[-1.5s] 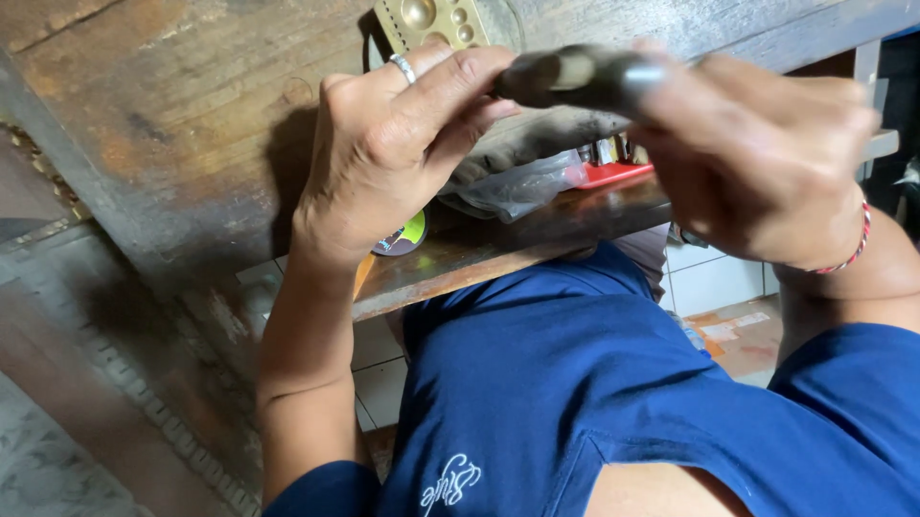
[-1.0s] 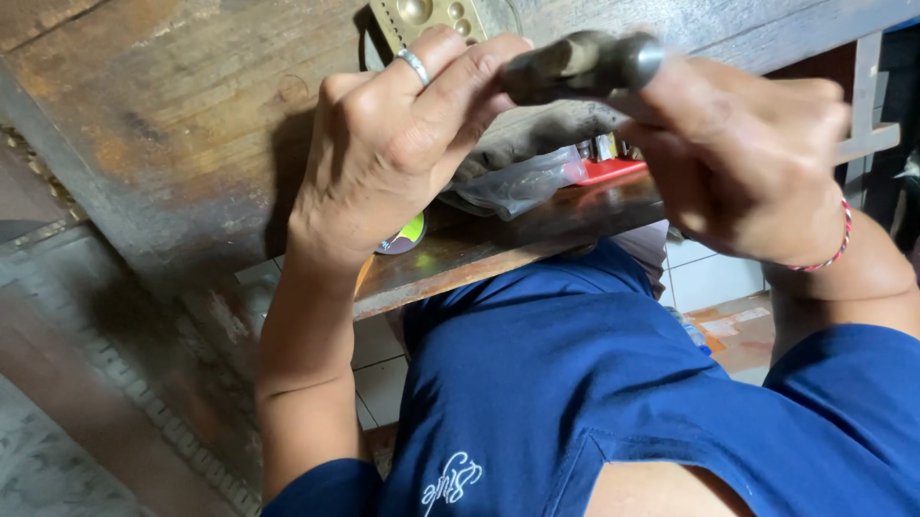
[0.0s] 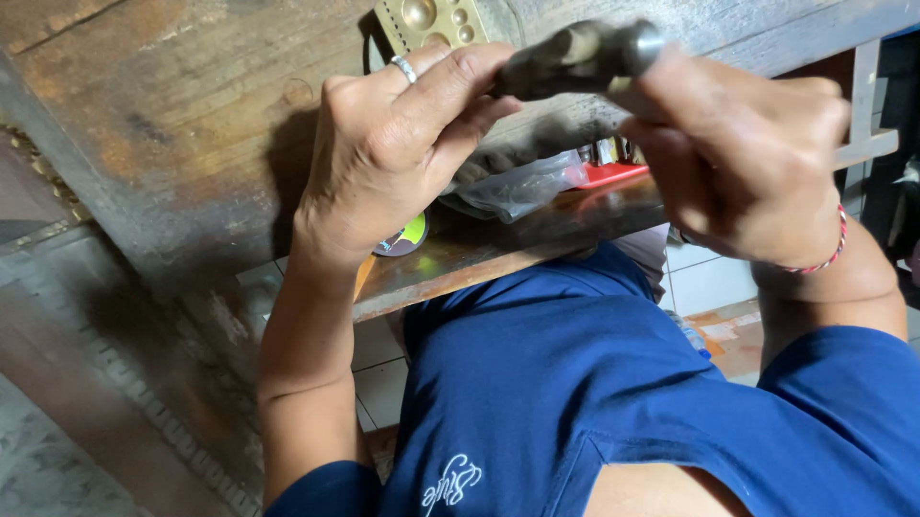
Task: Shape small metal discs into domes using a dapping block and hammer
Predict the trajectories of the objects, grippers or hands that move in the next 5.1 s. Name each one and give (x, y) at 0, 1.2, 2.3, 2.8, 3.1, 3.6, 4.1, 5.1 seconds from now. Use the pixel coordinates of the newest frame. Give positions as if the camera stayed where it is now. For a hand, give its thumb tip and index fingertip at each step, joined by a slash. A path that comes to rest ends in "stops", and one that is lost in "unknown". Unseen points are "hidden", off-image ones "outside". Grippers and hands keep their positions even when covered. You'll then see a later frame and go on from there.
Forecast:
ball-peen hammer with wooden handle: (586, 63) (781, 60) (645, 63) (630, 49) (812, 56) (702, 71) (820, 79) (656, 42)
steel dapping punch: hidden (531, 65) (506, 73) (498, 45) (504, 60) (508, 66) (507, 61) (520, 65)
left hand: (517, 96)/(507, 57) (520, 84)/(533, 33) (516, 89)/(509, 54) (506, 71)/(506, 27) (514, 79)/(509, 38) (516, 88)/(517, 43) (514, 80)/(514, 38) (522, 89)/(528, 30)
right hand: (670, 107)/(645, 57) (706, 121)/(772, 36) (662, 118)/(652, 81) (681, 109)/(670, 52) (752, 125)/(748, 94) (685, 133)/(666, 125) (761, 134)/(778, 119) (672, 104)/(664, 55)

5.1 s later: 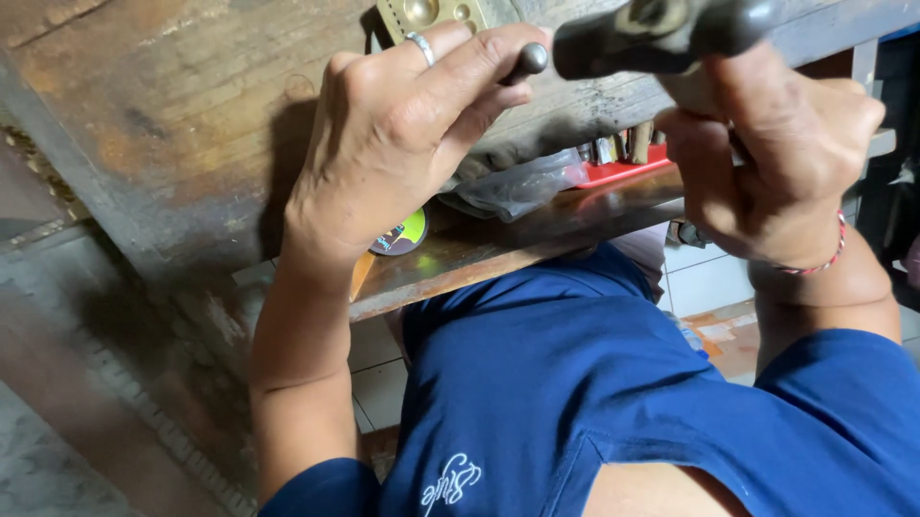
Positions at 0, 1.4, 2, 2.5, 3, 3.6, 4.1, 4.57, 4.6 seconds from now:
ball-peen hammer with wooden handle: (661, 40) (560, 69) (711, 38) (673, 35) (592, 76) (569, 78) (699, 65) (606, 61) (641, 52)
steel dapping punch: (528, 62) hidden (497, 47) (507, 46) (511, 61) (515, 66) (518, 70) (519, 63) (525, 59)
left hand: (529, 85)/(536, 26) (510, 90)/(509, 48) (505, 80)/(504, 34) (517, 77)/(510, 30) (498, 86)/(514, 40) (507, 93)/(525, 49) (518, 83)/(517, 41) (525, 79)/(528, 31) (525, 80)/(527, 33)
right hand: (677, 102)/(670, 53) (649, 111)/(632, 49) (737, 109)/(733, 73) (699, 96)/(715, 11) (663, 131)/(636, 105) (635, 127)/(626, 71) (744, 193)/(704, 122) (657, 126)/(663, 60) (689, 121)/(700, 67)

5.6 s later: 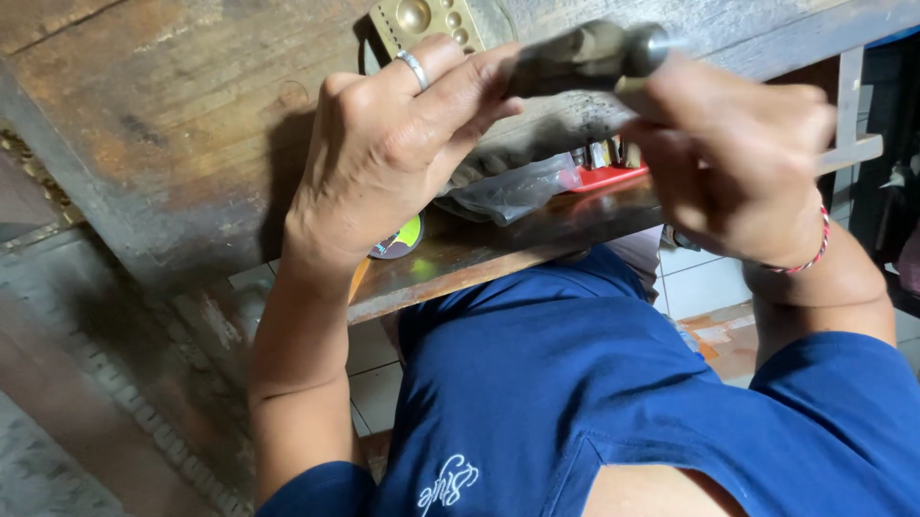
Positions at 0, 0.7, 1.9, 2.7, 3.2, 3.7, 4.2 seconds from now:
ball-peen hammer with wooden handle: (592, 60) (595, 68) (587, 80) (579, 65) (576, 61) (813, 86) (710, 97)
left hand: (516, 94)/(524, 52) (504, 100)/(522, 46) (502, 87)/(529, 38) (513, 94)/(523, 35) (510, 95)/(518, 37) (508, 86)/(518, 33) (505, 90)/(528, 49)
right hand: (668, 113)/(658, 87) (639, 128)/(633, 66) (659, 121)/(648, 90) (649, 107)/(644, 46) (644, 109)/(632, 41) (859, 106)/(824, 103) (700, 138)/(746, 52)

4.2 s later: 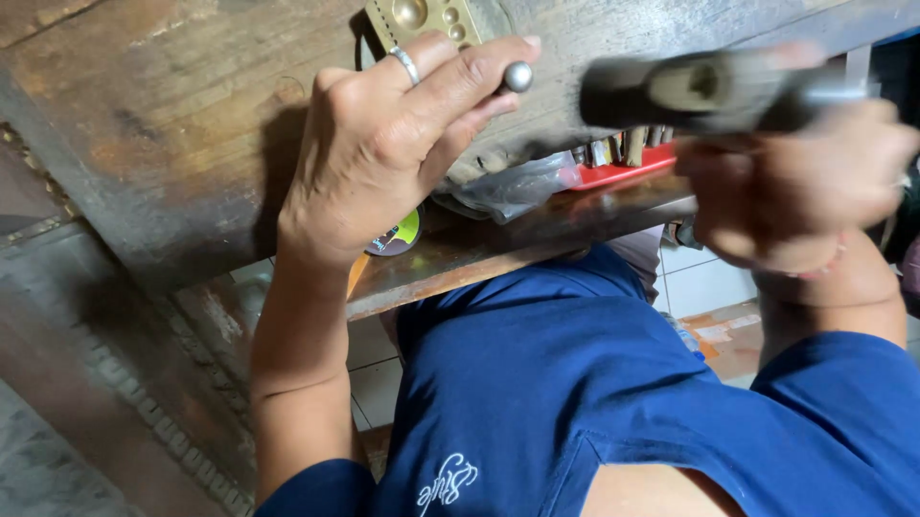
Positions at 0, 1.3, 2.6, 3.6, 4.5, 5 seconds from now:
ball-peen hammer with wooden handle: (712, 95) outside (708, 25) outside outside outside
steel dapping punch: (515, 79) (451, 129) outside outside outside (250, 159)
left hand: (502, 86)/(525, 44) (448, 111)/(485, 91) outside outside outside (299, 97)/(297, 106)
right hand: (701, 136)/(750, 48) (702, 36)/outside (692, 89)/outside (729, 20)/outside (724, 9)/outside (712, 30)/outside

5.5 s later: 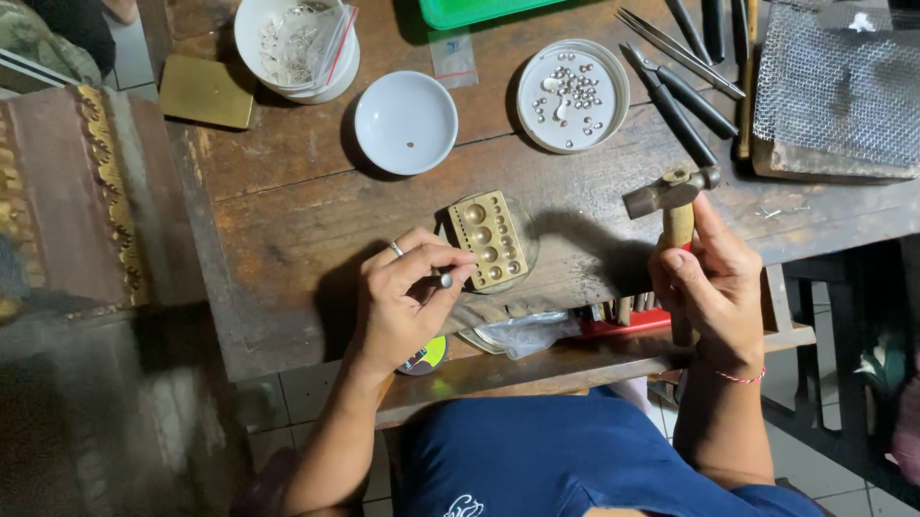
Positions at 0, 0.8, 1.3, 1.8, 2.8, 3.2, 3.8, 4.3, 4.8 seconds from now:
ball-peen hammer with wooden handle: (678, 213) (678, 212) (681, 211) (685, 213) (672, 212) (650, 215) (623, 262) (614, 273) (562, 265)
steel dapping punch: (436, 280) (447, 287) (463, 289) (460, 277) (455, 255) (436, 236) (514, 269) (529, 275) (534, 273)
left hand: (465, 263)/(471, 262) (471, 268)/(473, 264) (460, 271)/(478, 271) (475, 254)/(504, 251) (519, 300)/(460, 201) (442, 244)/(461, 230) (520, 275)/(517, 260) (530, 288)/(528, 266) (520, 288)/(525, 255)
right hand: (670, 254)/(689, 185) (670, 252)/(690, 185) (665, 254)/(686, 182) (670, 250)/(693, 185) (659, 251)/(676, 181) (648, 252)/(663, 195) (643, 283)/(644, 248) (642, 303)/(639, 264) (612, 294)/(599, 265)

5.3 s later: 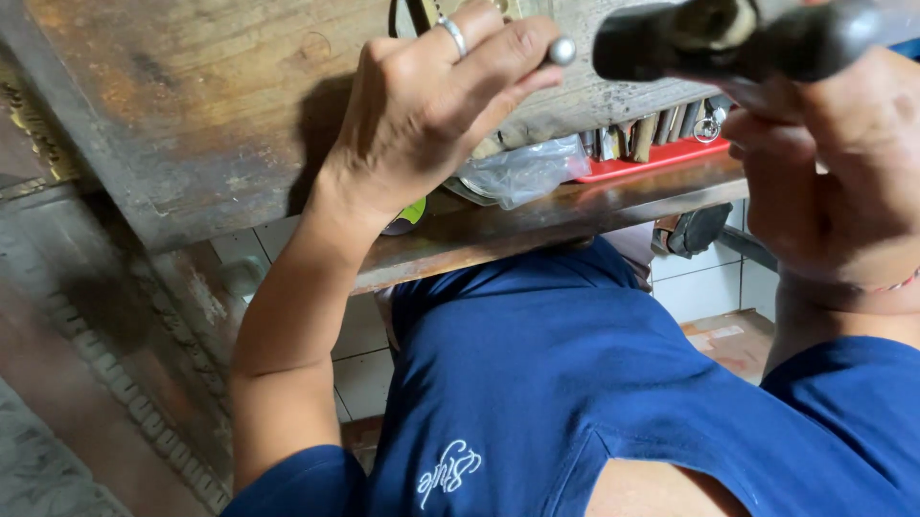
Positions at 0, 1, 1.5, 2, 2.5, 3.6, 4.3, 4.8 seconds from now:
ball-peen hammer with wooden handle: (726, 46) (650, 68) (696, 59) (667, 99) (606, 77) (636, 31) (616, 43) (624, 49)
left hand: (560, 63)/(551, 26) (564, 72)/(559, 34) (557, 72)/(557, 25) (549, 79)/(558, 40) (544, 64)/(561, 37) (560, 62)/(551, 10) (547, 68)/(550, 13) (550, 65)/(542, 19)
right hand: (802, 94)/(756, 38) (723, 133)/(741, 132) (718, 110)/(688, 96) (704, 135)/(680, 103) (663, 124)/(662, 59) (685, 99)/(701, 17) (683, 93)/(687, 16) (691, 89)/(688, 28)

